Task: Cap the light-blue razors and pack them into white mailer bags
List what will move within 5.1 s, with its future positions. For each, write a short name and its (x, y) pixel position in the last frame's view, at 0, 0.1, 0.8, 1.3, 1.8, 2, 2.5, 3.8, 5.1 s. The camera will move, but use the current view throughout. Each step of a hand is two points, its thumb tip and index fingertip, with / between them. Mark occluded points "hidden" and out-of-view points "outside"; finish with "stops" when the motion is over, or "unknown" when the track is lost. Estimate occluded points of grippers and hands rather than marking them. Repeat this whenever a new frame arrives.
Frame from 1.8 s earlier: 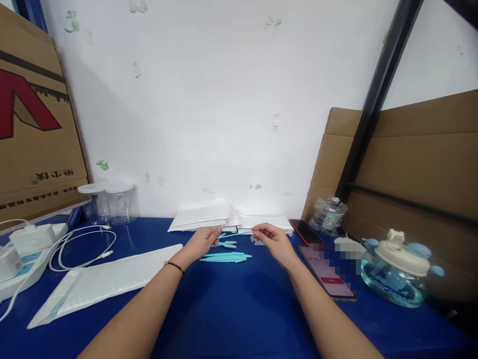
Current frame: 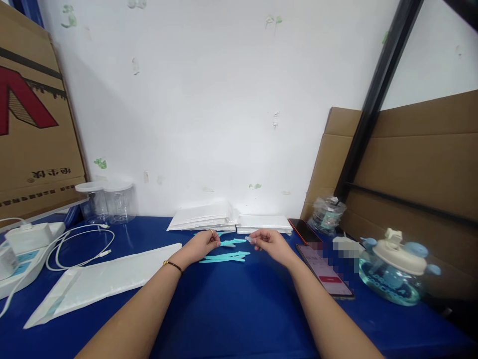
left hand: (221, 243)/(217, 245) (222, 243)/(218, 245) (219, 248)/(218, 243) (223, 251)/(220, 251) (222, 241)/(218, 242) (222, 242)/(219, 243) (219, 242)/(217, 242) (219, 239)/(217, 242) (225, 257)/(223, 258)
right hand: (252, 240)/(250, 239) (252, 240)/(249, 240) (269, 234)/(267, 234) (265, 240)/(264, 241) (253, 239)/(253, 241) (252, 241)/(251, 243) (253, 238)/(250, 240) (254, 239)/(255, 238) (258, 240)/(254, 242)

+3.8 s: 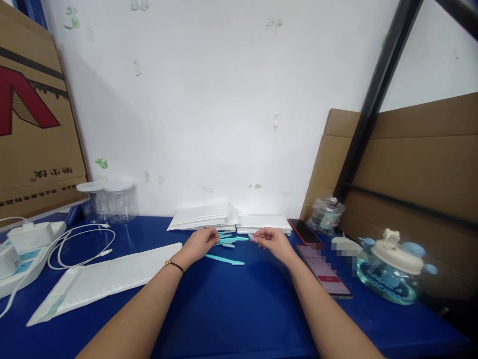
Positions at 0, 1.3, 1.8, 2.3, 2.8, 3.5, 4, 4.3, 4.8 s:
bunch of light-blue razors: (226, 240) (226, 240) (226, 240) (226, 240) (222, 242) (233, 246) (257, 258) (247, 288) hidden
left hand: (219, 239)/(217, 242) (224, 257)/(223, 258) (229, 243)/(232, 252) (231, 246)/(232, 258) (223, 261)/(221, 231) (221, 253)/(223, 245) (257, 254)/(255, 235) (258, 263)/(253, 253) (270, 342)/(253, 323)
right hand: (254, 239)/(254, 238) (257, 240)/(254, 242) (257, 232)/(254, 227) (249, 239)/(245, 235) (242, 251)/(237, 252) (254, 233)/(253, 227) (241, 231)/(241, 211) (242, 238)/(232, 226) (260, 277)/(263, 292)

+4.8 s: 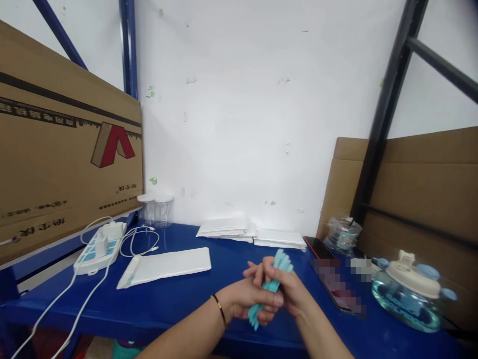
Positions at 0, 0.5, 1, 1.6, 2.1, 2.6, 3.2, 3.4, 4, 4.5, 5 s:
white mailer bag: (166, 265) (170, 264) (225, 238) (233, 244) (237, 233) (221, 227) (185, 259) stops
bunch of light-blue razors: (269, 288) (293, 270) (262, 257) (275, 261) (274, 279) (274, 265) (320, 264) (319, 266) (286, 276) (283, 276) (274, 288)
light-blue razor: hidden hidden hidden hidden hidden hidden (293, 291) (293, 291) (265, 285) (269, 279) hidden
left hand: (279, 309)/(268, 303) (188, 274)/(195, 245) (210, 220)/(212, 221) unknown
right hand: (272, 265)/(274, 278) (278, 254)/(278, 254) (249, 262)/(252, 245) (259, 249)/(268, 258) (262, 258)/(271, 269) (267, 274)/(269, 265) (303, 263)/(303, 264) (306, 274)/(309, 275) (289, 293)/(287, 291) (270, 258)/(271, 266) unknown

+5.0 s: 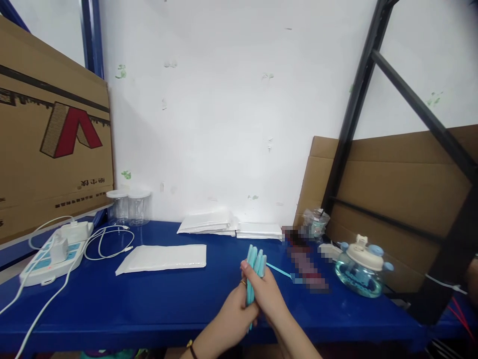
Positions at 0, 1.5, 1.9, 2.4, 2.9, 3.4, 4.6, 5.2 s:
white mailer bag: (163, 258) (163, 258) (163, 258) (163, 258) (163, 258) (163, 258) hidden (225, 250)
bunch of light-blue razors: (254, 276) (250, 303) (256, 306) (255, 307) (256, 307) (284, 283) (292, 261) (239, 237)
left hand: (265, 299)/(264, 293) (256, 315)/(261, 342) (260, 320)/(267, 344) (256, 321)/(266, 354) (256, 323)/(264, 353) (235, 343)/(241, 285) unknown

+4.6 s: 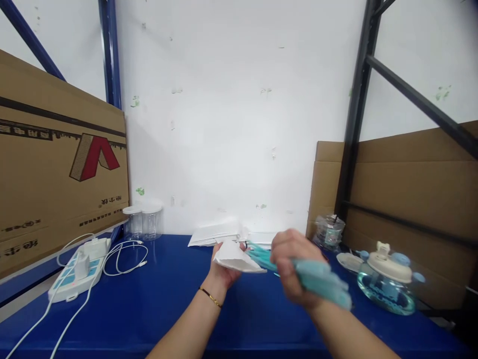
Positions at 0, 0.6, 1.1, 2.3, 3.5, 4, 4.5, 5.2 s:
white mailer bag: hidden (236, 263) (233, 253) hidden (273, 235) stops
white mailer bag: (214, 230) (214, 230) (214, 230) (214, 230) (214, 230) (214, 233) (232, 250) (240, 240)
bunch of light-blue razors: (302, 273) (249, 249) hidden hidden hidden hidden hidden hidden
light-blue razor: (293, 282) (293, 282) (293, 282) (293, 282) (193, 258) (176, 245) stops
right hand: (276, 260)/(270, 268) (233, 261)/(234, 256) (240, 259)/(234, 253) unknown

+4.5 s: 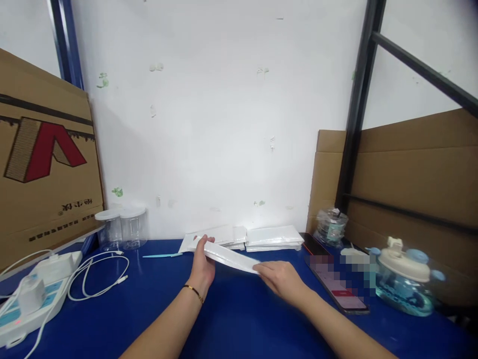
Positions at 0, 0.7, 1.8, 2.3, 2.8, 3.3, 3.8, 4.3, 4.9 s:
white mailer bag: (230, 258) (239, 247) (142, 290) (148, 288) stops
bunch of light-blue razors: hidden (276, 285) (268, 299) stops
light-blue razor: hidden hidden hidden hidden (251, 266) (218, 266) stops
light-blue razor: hidden hidden hidden hidden hidden hidden (260, 263) (245, 262) (248, 262)
left hand: (207, 236)/(204, 236) (227, 210)/(215, 205) (217, 290)/(218, 257) (257, 309)/(264, 289) (249, 266)/(250, 271) (249, 276)/(251, 269) (242, 266)/(241, 267) (229, 264)/(228, 263) (248, 271)/(243, 278)
right hand: (262, 277)/(251, 269) (262, 301)/(256, 262) (276, 272)/(271, 271) (274, 281)/(273, 280) (264, 268)/(264, 267) (274, 260)/(272, 259) (270, 266)/(273, 271) (273, 263)/(276, 266) (265, 286)/(266, 283)

